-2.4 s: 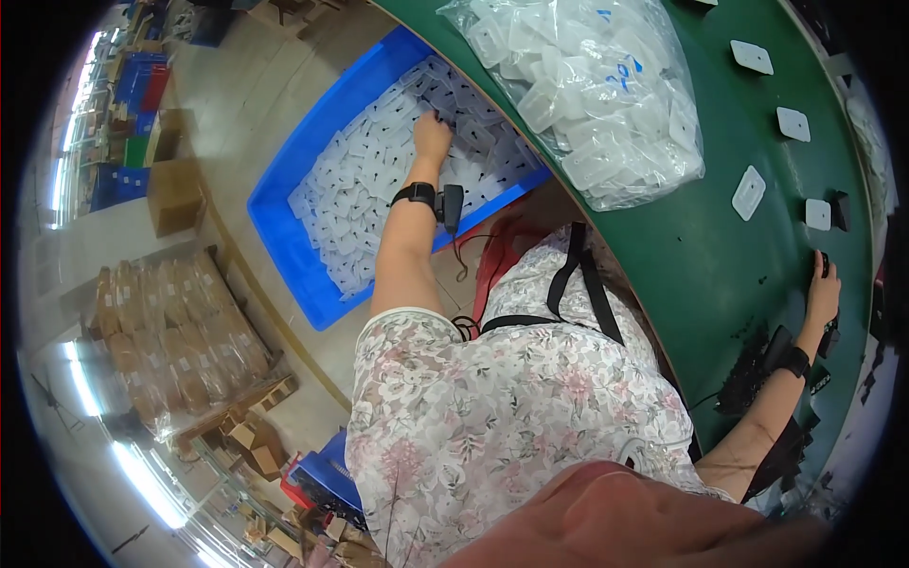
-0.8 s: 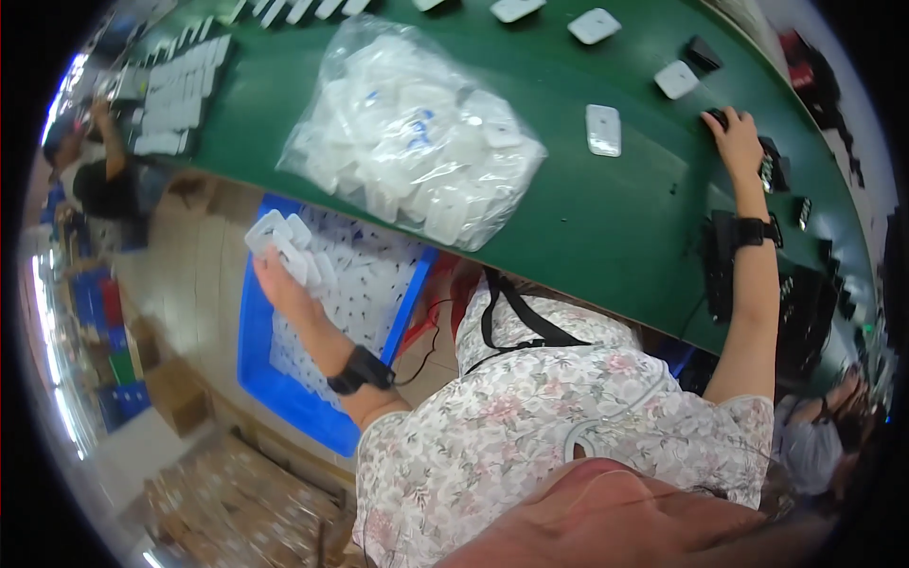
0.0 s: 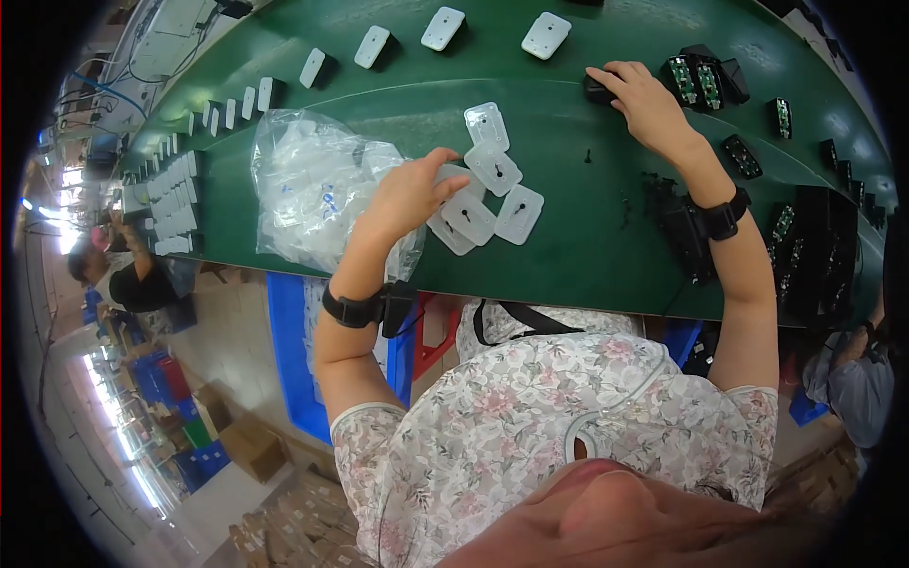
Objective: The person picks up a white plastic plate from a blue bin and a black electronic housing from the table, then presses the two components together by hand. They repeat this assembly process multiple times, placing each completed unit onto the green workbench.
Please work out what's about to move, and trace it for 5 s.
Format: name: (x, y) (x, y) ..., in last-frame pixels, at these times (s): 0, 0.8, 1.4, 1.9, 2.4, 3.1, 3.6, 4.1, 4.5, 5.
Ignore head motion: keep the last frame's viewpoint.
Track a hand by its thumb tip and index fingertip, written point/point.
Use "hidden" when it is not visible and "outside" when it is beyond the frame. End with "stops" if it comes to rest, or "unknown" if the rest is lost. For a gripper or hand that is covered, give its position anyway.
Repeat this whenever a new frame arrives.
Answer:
white plastic plate: (493, 168) (486, 182) (575, 116) (566, 128) (563, 121) (558, 110) (454, 42) (438, 44) stops
white plastic plate: (459, 185) (454, 168) (450, 154) (450, 154) (450, 154) (450, 154) (450, 154) (450, 154) (460, 163) (547, 141)
black electronic housing: (602, 89) (624, 79) (618, 84) (574, 103) (570, 97) (555, 92) (459, 49) (451, 54) stops
black electronic housing: hidden hidden hidden hidden hidden hidden hidden hidden (609, 22) (617, 76)
left hand: (466, 179)/(453, 157) (471, 185)/(492, 164) (563, 140)/(572, 102) (522, 127)/(565, 102) (521, 146)/(567, 116) (544, 118)/(536, 99) (446, 49)/(454, 57) (454, 95)/(424, 98) (475, 189)/(454, 148) (537, 168)/(544, 121)
right hand: (617, 101)/(594, 68) (627, 95)/(615, 55) (633, 115)/(625, 79) (596, 134)/(579, 100) (609, 139)/(579, 112) (576, 118)/(565, 86) (575, 34)/(570, 13) (565, 1)/outside (599, 22)/(602, 6) (631, 88)/(606, 55)

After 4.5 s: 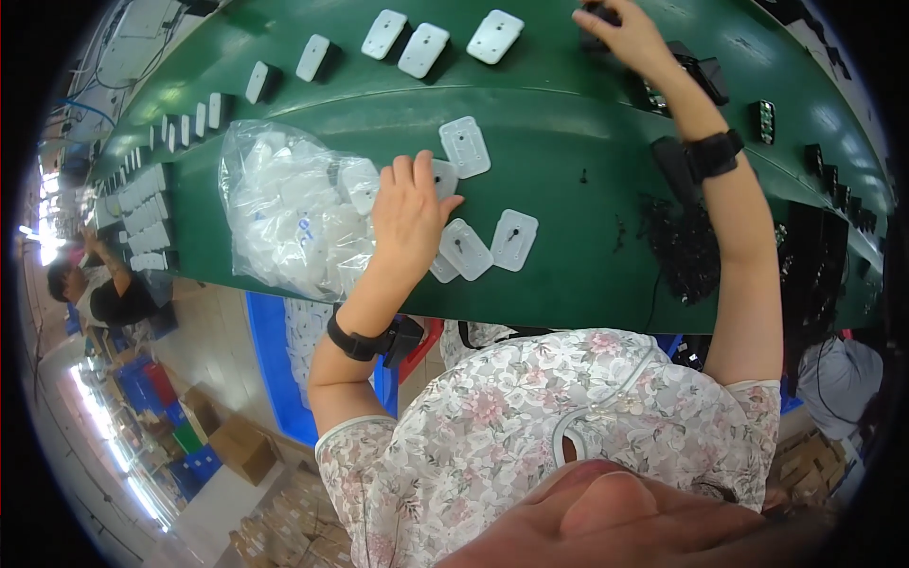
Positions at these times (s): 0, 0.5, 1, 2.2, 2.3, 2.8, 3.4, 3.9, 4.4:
white plastic plate: (464, 146) (464, 146) (464, 146) (464, 146) (464, 146) (464, 146) (464, 146) (502, 130) (528, 135)
white plastic plate: (440, 180) (536, 161) (554, 136) (544, 112) (543, 110) (562, 82) (414, 41) stops
black electronic housing: (601, 20) (609, 80) (617, 115) (546, 105) (540, 95) (563, 87) (504, 67) (452, 54) (452, 54)
black electronic housing: hidden hidden hidden hidden hidden hidden (630, 72) (626, 111) (591, 105)
left hand: (455, 196)/(433, 154) (519, 175)/(528, 127) (527, 156)/(539, 112) (529, 122)/(518, 95) (523, 105)/(513, 92) (541, 74)/(531, 76) (501, 46)/(470, 47) (490, 148)/(474, 114) (502, 199)/(487, 164)
right hand: (590, 19)/(593, 1) (619, 89)/(595, 53) (629, 122)/(615, 96) (549, 97)/(537, 79) (553, 101)/(537, 76) (587, 72)/(582, 42) (623, 83)/(628, 50) (633, 121)/(638, 91) (600, 121)/(600, 86)

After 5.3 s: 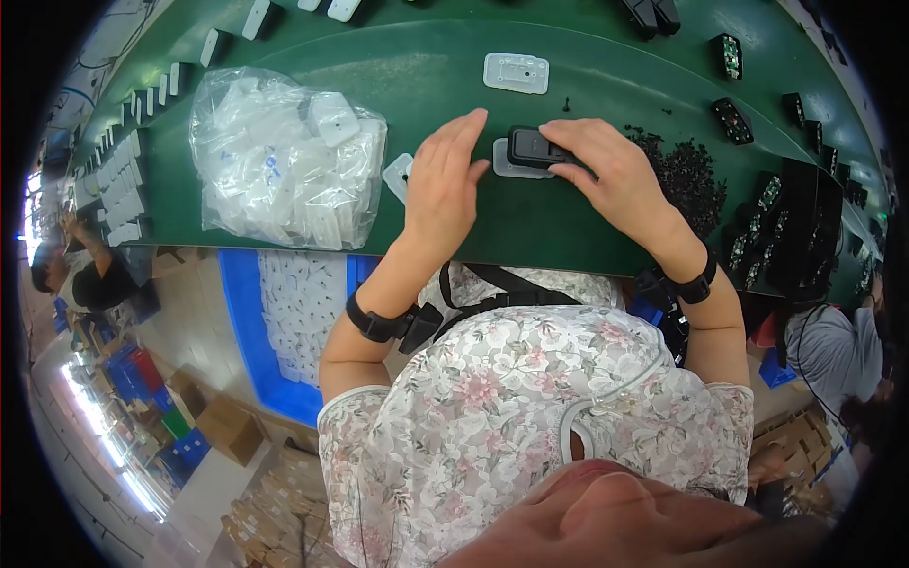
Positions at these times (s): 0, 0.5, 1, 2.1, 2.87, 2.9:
black electronic housing: (540, 148) (526, 160) (538, 125) outside stops
black electronic housing: hidden hidden hidden outside (675, 108) (677, 110)
left hand: (482, 165)/(489, 113) (477, 183)/(518, 145) (522, 143)/(511, 110) outside (658, 97)/(673, 72) (654, 97)/(671, 71)
right hand: (562, 167)/(550, 127) (551, 181)/(533, 145) (550, 131)/(534, 97) outside (708, 132)/(727, 124) (700, 130)/(718, 124)

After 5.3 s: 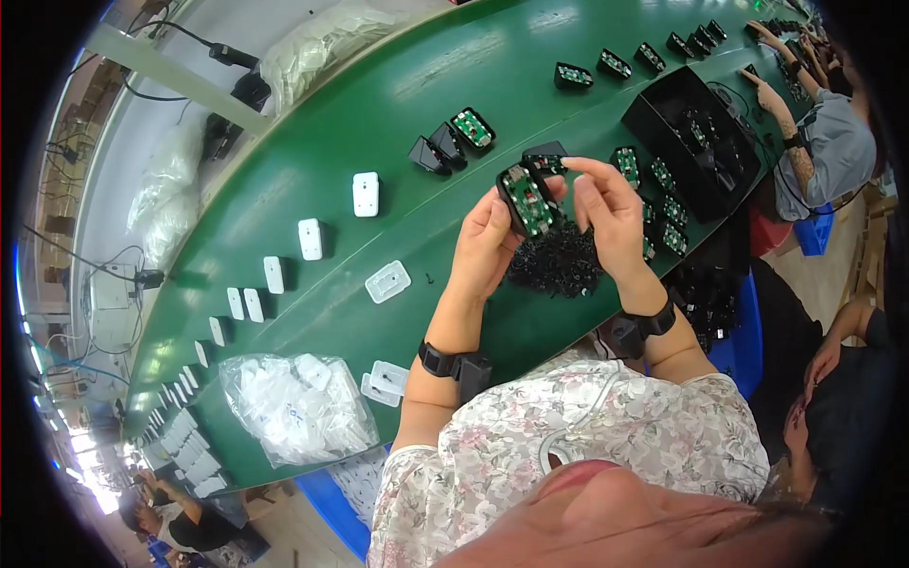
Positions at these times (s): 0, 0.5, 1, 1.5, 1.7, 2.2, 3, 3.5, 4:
white plastic plate: (391, 379) (391, 379) (391, 379) (391, 379) (391, 379) (400, 368) (409, 329) (426, 303) (425, 295)
white plastic plate: (378, 390) (378, 390) (378, 390) (378, 390) (378, 390) (379, 375) (382, 349) stops
black electronic housing: (525, 200) (505, 226) (509, 234) (505, 251) (469, 231) (472, 197) (385, 259) (457, 215) (449, 216)
left hand: (508, 200)/(529, 171) (481, 227)/(506, 206) (487, 234)/(509, 206) (466, 247)/(489, 217) (426, 260)/(397, 233) (421, 369)/(386, 356) (441, 349)/(408, 326) (456, 321)/(432, 291) (443, 306)/(415, 276)
right hand: (569, 190)/(557, 174) (510, 223)/(510, 215) (511, 233)/(513, 228) (528, 238)/(476, 247) (477, 228)/(450, 225) (485, 208)/(460, 178) (390, 277)/(375, 247) (462, 224)/(443, 204) (461, 151)/(444, 150)

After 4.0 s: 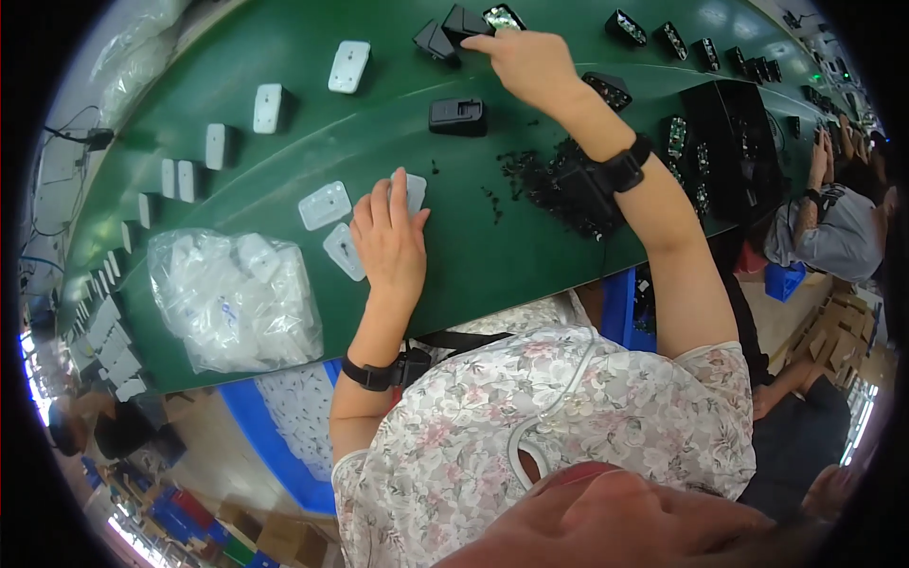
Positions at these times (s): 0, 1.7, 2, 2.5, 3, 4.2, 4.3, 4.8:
white plastic plate: (409, 196) (420, 195) (423, 190) (428, 182) (434, 173) (415, 50) (394, 63) (394, 63)
black electronic housing: (457, 116) (434, 167) (434, 174) (440, 161) (442, 163) (423, 56) (409, 71) (409, 71)
black electronic housing: (436, 41) (436, 41) (436, 41) (436, 41) (436, 41) (489, 23) (489, 29) (474, 36)
left hand: (420, 214)/(399, 171) (397, 191)/(409, 146) (393, 200)/(423, 160) (428, 176)/(421, 140) (430, 157)/(426, 149) (419, 49)/(402, 62) (399, 53)/(375, 60) (338, 205)/(305, 199)
right hand: (498, 52)/(477, 44) (444, 166)/(434, 139) (445, 180)/(435, 155) (441, 143)/(436, 131) (448, 148)/(433, 124) (485, 32)/outside (484, 41)/(485, 4) (488, 66)/(488, 36)

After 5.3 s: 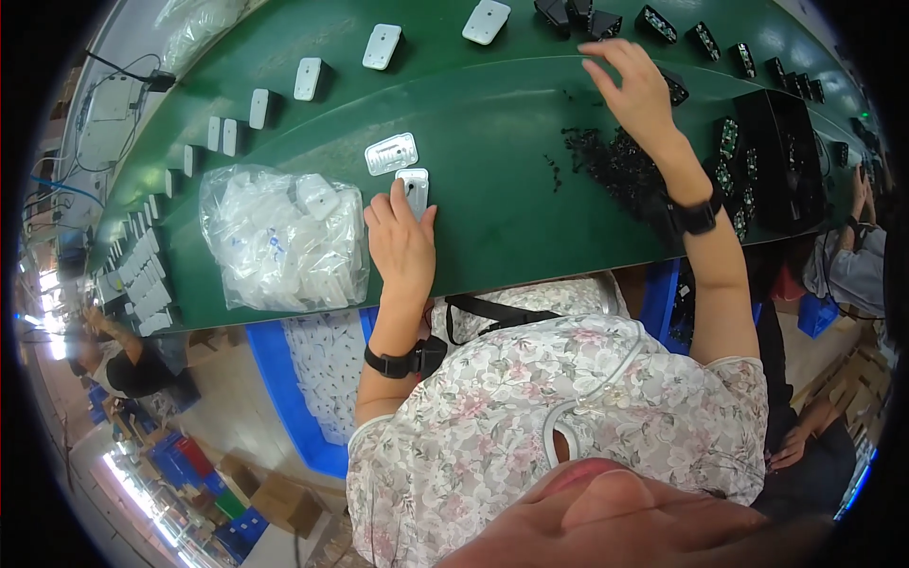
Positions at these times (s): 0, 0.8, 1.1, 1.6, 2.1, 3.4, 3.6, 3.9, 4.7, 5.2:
white plastic plate: (412, 192) (465, 172) (482, 166) (482, 166) (482, 166) (517, 86) (516, 28) (506, 19) (546, 23) (546, 23)
black electronic housing: (551, 14) (537, 100) (524, 127) (524, 118) (486, 155) (531, 93) (528, 42) (535, 41) (558, 38) (558, 38)
black electronic housing: hidden hidden hidden hidden hidden (746, 226) (746, 226) (746, 226) (780, 210) (786, 216)
left hand: (433, 210)/(398, 179) (527, 138)/(535, 91) (483, 106)/(498, 101) (460, 150)/(440, 119) (450, 185)/(447, 140) (496, 89)/(490, 84) (497, 31)/(502, 47) (489, 21)/(490, 41) (469, 79)/(450, 57) (656, 268)/(691, 261)
right hand: (589, 62)/(587, 45) (532, 53)/(521, 68) (539, 93)/(509, 109) (538, 119)/(520, 106) (506, 164)/(488, 132) (535, 107)/(541, 57) (571, 123)/(579, 92) (654, 192)/(661, 178) (770, 225)/(781, 204) (788, 235)/(790, 217)

